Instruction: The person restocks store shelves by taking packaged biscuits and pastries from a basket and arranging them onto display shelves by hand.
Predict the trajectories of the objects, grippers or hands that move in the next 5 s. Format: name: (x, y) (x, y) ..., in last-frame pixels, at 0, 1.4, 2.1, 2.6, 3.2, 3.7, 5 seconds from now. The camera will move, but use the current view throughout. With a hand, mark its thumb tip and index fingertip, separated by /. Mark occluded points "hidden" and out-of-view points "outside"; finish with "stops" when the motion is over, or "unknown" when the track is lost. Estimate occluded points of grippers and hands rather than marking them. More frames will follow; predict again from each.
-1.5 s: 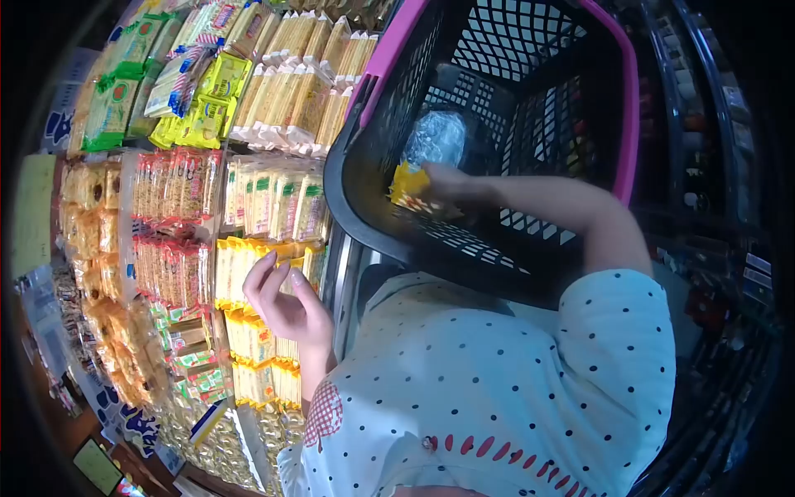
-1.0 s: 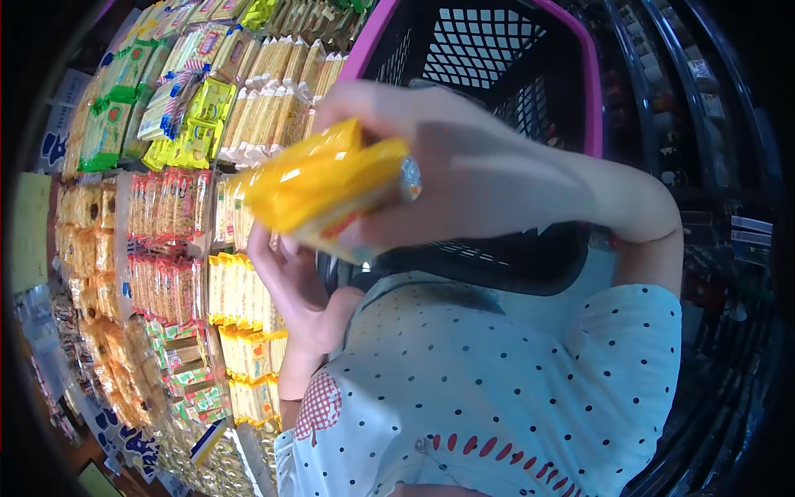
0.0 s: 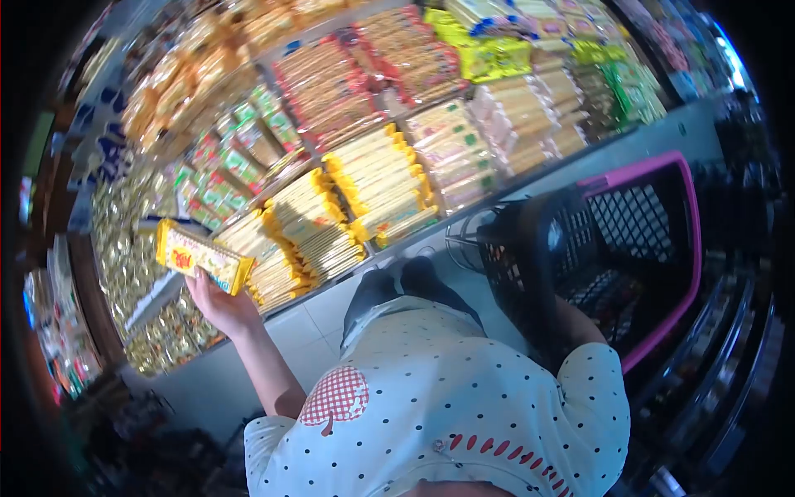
bunch of yellow biscuit packs: (204, 257) (249, 268) (253, 282) (253, 282) hidden hidden hidden
bunch of yellow biscuit packs: hidden (662, 238) (249, 300) (242, 298) hidden hidden hidden
bunch of yellow biscuit packs: hidden hidden hidden hidden hidden (524, 256) (632, 272)
left hand: (198, 274)/(189, 254) (250, 283)/(245, 267) (224, 315)/(199, 304) (247, 300)/(213, 290) (370, 240)/(341, 201) (502, 223)/(507, 192) (566, 247)/(556, 195)
right hand: (503, 261)/(512, 259) (684, 226)/(694, 208) (252, 295)/(240, 292) (248, 296)/(242, 288) (661, 303)/(673, 299) (550, 247)/(554, 248) (619, 289)/(602, 258)

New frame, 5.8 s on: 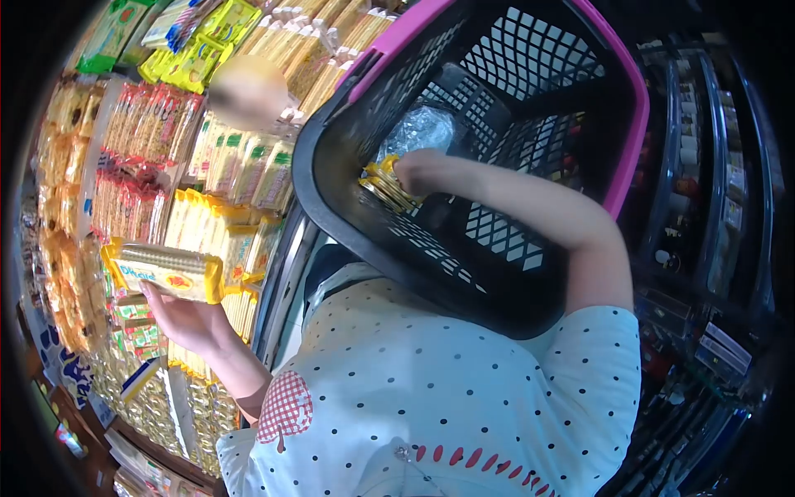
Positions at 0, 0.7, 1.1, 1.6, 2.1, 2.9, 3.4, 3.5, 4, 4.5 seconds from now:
bunch of yellow biscuit packs: (164, 271) (166, 348) (160, 373) (166, 392) (195, 334) (195, 332) (195, 332) (195, 332) hidden hidden
bunch of yellow biscuit packs: (390, 184) (412, 179) (425, 176) (379, 229) (189, 435) (194, 383) (195, 375) (194, 375) hidden hidden
left hand: (146, 290)/(143, 260) (155, 364)/(151, 346) (152, 386)/(145, 369) (167, 395)/(156, 381) (202, 337)/(189, 323) (205, 377)/(188, 376) (223, 353)/(203, 350) (221, 351)/(203, 349) (198, 373)/(187, 377) (265, 255)/(258, 248)
right hand: (403, 188)/(412, 188) (382, 182)/(385, 172) (416, 155)/(415, 140) (494, 115)/(461, 83) (215, 372)/(210, 314) (223, 342)/(205, 340) (225, 336)/(205, 335) (223, 340)/(201, 338) (260, 388)/(246, 404) (460, 128)/(466, 120)

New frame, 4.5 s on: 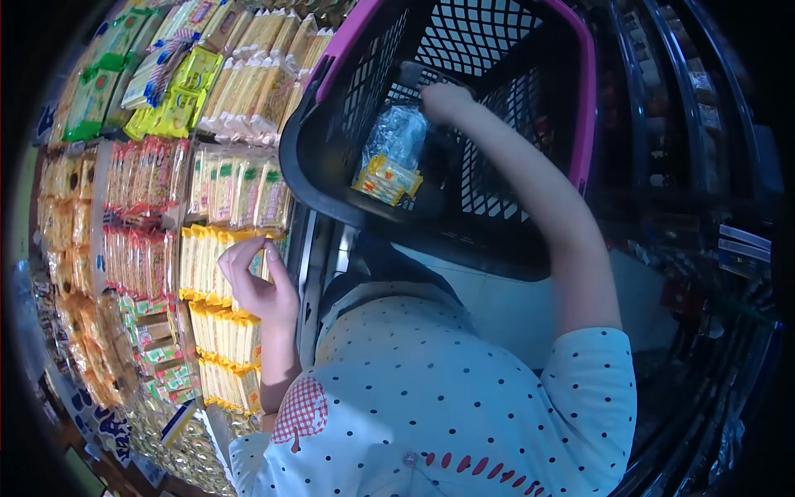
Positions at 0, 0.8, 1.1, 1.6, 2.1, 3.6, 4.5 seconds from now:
bunch of yellow biscuit packs: (389, 179) (383, 174) (391, 168) (392, 44) (203, 224) (214, 457) (231, 424)
yellow biscuit pack: hidden hidden (375, 188) (375, 188) (375, 188) (380, 56) (239, 377)
left hand: (269, 247)/(262, 240) (256, 213)/(251, 207) (256, 201)/(249, 194) (280, 163)/(231, 130) (165, 245)/(176, 207) (214, 469)/(204, 457) (257, 418)/(242, 418)
right hand: (423, 109)/(428, 101) (395, 180)/(394, 174) (398, 183)/(396, 175) (405, 89)/(376, 73) (365, 123)/(384, 128) (370, 30)/(382, 17) (235, 390)/(227, 383)

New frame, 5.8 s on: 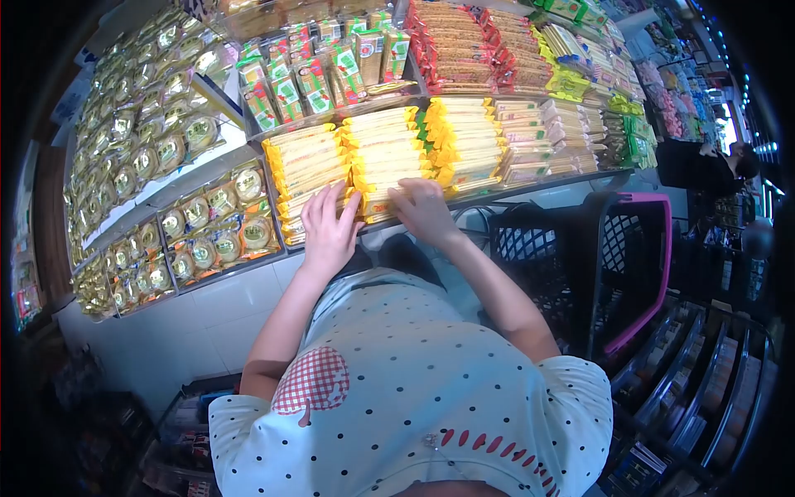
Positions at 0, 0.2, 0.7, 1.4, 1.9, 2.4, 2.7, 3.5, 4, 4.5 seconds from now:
black shopping basket with pink handle: (590, 271) (590, 271) (590, 271) (590, 271) (590, 271) (605, 260) (605, 259) (574, 257) (567, 257) (574, 245)
left hand: (357, 225)/(358, 195) (360, 222)/(361, 191) (373, 224)/(373, 202) (502, 260)/(519, 249) (551, 260)/(563, 248) (506, 283)/(517, 271) (432, 305)/(434, 292) (339, 364)/(333, 362) (371, 376)/(364, 371) (377, 389)/(371, 389)
right hand: (402, 212)/(393, 191) (402, 216)/(395, 191) (433, 230)/(449, 201) (567, 336)/(590, 333) (640, 351)/(648, 351) (635, 324)/(648, 325) (640, 335)/(641, 335) (454, 275)/(454, 271) (474, 264)/(475, 262) (477, 266)/(478, 262)

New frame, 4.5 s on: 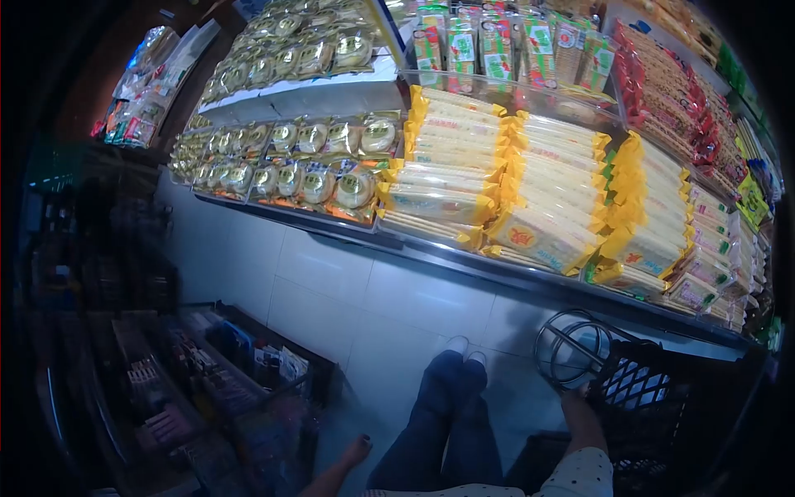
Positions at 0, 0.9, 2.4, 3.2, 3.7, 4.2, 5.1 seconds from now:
black shopping basket with pink handle: (671, 416) (657, 443) (573, 435) (437, 415) (361, 379) (299, 377) (284, 351)
left hand: (373, 444)/(368, 438) (376, 446)/(374, 440) (268, 319)/(270, 314) (220, 256)/(223, 252) (203, 249)/(207, 246) (201, 239)/(204, 237) (195, 233)/(199, 231)
right hand: (568, 388)/(572, 385) (561, 386)/(563, 384) (433, 350)/(440, 351) (346, 310)/(355, 313) (309, 278)/(316, 281) (284, 282)/(291, 286) (230, 270)/(239, 273)

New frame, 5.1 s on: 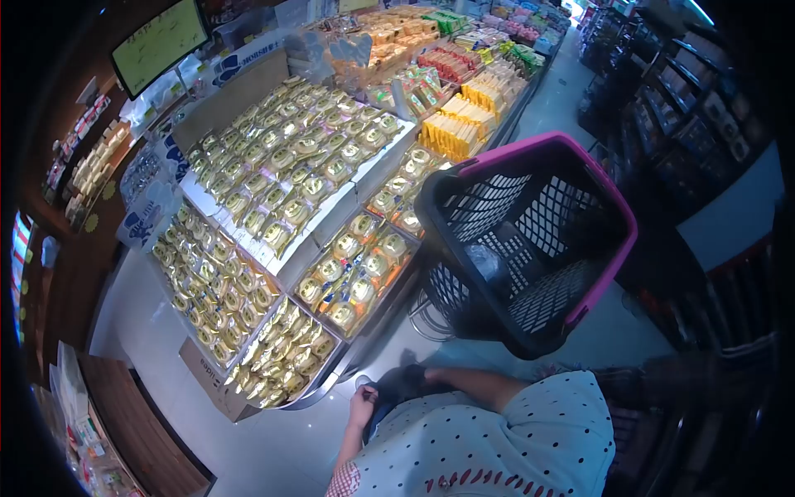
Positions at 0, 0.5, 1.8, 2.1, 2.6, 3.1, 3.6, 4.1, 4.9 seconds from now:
gold-wrapped round pastries: hidden (267, 375) (267, 375) (267, 375) (261, 366) (254, 356) (309, 268) (299, 283) (330, 267)
gold-wrapped round pastries: hidden (289, 342) (300, 337) (284, 344) (295, 335) (309, 335) (544, 224) (461, 267) (461, 260)
left hand: (374, 394)/(372, 391) (275, 370)/(292, 357) (278, 374)/(267, 361) (295, 367)/(274, 344) (255, 368)/(245, 364) (258, 353)/(248, 350) (349, 273)/(329, 260) (356, 262)/(335, 258) (378, 247)/(343, 235)
right hand: (418, 385)/(419, 381) (286, 389)/(273, 372) (319, 343)/(311, 338) (298, 346)/(292, 340) (305, 338)/(298, 334) (303, 331)/(299, 315) (537, 242)/(554, 218) (462, 269)/(463, 264) (484, 251)/(486, 249)

